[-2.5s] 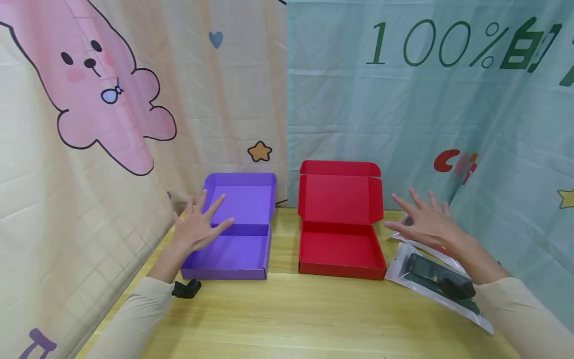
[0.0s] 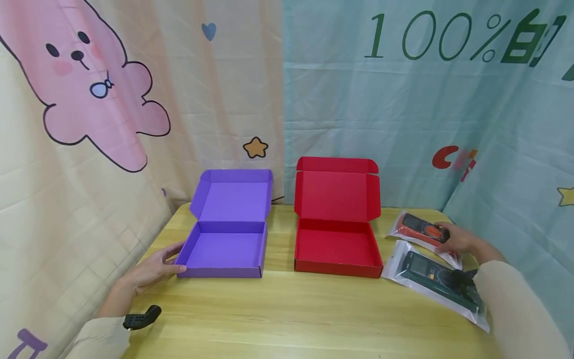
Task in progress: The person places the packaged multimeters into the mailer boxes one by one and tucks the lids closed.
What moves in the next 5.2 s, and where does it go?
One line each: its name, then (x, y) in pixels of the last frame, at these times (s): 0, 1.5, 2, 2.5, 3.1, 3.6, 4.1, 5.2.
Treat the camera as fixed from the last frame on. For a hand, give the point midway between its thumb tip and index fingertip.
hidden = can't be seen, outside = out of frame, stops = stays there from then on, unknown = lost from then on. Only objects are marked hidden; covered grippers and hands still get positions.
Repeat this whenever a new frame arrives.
bagged orange multimeter: (423, 232) (433, 214) (417, 211) (391, 210) (360, 210) (329, 211) (301, 209) (251, 214)
right hand: (436, 239) (445, 221) (428, 216) (400, 214) (369, 216) (338, 215) (309, 212) (260, 216)

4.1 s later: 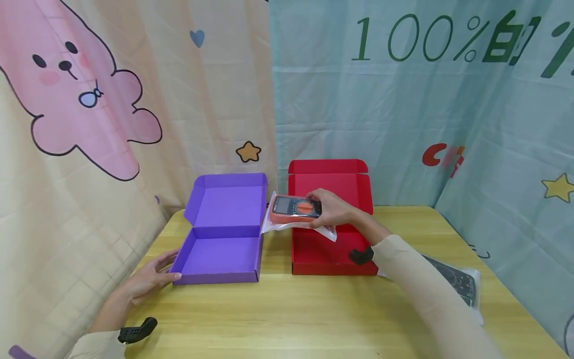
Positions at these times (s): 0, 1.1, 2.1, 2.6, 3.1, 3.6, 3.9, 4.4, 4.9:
bagged orange multimeter: (296, 210) (247, 217) (223, 230) (219, 242) (218, 248) (219, 250) stops
left hand: (176, 264) (176, 264) (177, 265) (176, 264) (175, 264) (176, 264) (175, 264) (176, 248) (182, 225)
right hand: (304, 213) (255, 219) (230, 233) (225, 245) (225, 249) (224, 249) (224, 244) (232, 228) (246, 212)

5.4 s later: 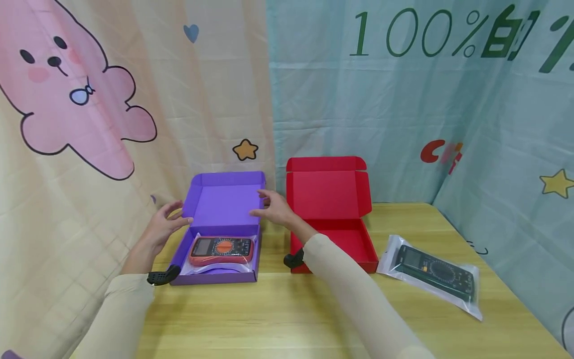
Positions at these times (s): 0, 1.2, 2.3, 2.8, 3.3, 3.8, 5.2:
purple mailer box: (222, 231) (222, 231) (220, 229) (219, 229) (218, 230) (217, 232) (214, 243)
left hand: (182, 211) (179, 210) (178, 218) (177, 221) (177, 225) (176, 227) (178, 237)
right hand: (251, 201) (259, 204) (257, 210) (255, 214) (251, 216) (251, 213) (251, 228)

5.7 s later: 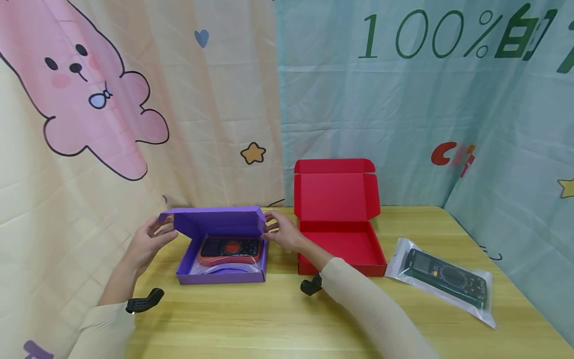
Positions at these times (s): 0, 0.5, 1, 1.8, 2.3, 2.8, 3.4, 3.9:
left hand: (171, 225) (162, 216) (161, 223) (162, 237) (164, 247) (167, 260) (168, 264) (173, 258)
right hand: (258, 228) (259, 230) (255, 231) (254, 239) (254, 250) (256, 261) (257, 267) (253, 260)

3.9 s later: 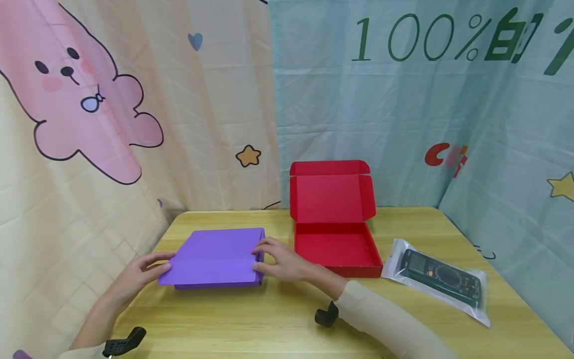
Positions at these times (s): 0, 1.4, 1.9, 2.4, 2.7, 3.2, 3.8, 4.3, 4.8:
left hand: (167, 262) (174, 268) (175, 270) (175, 271) (174, 271) (168, 274) (165, 284) stops
right hand: (249, 263) (249, 270) (250, 273) (239, 270) stops

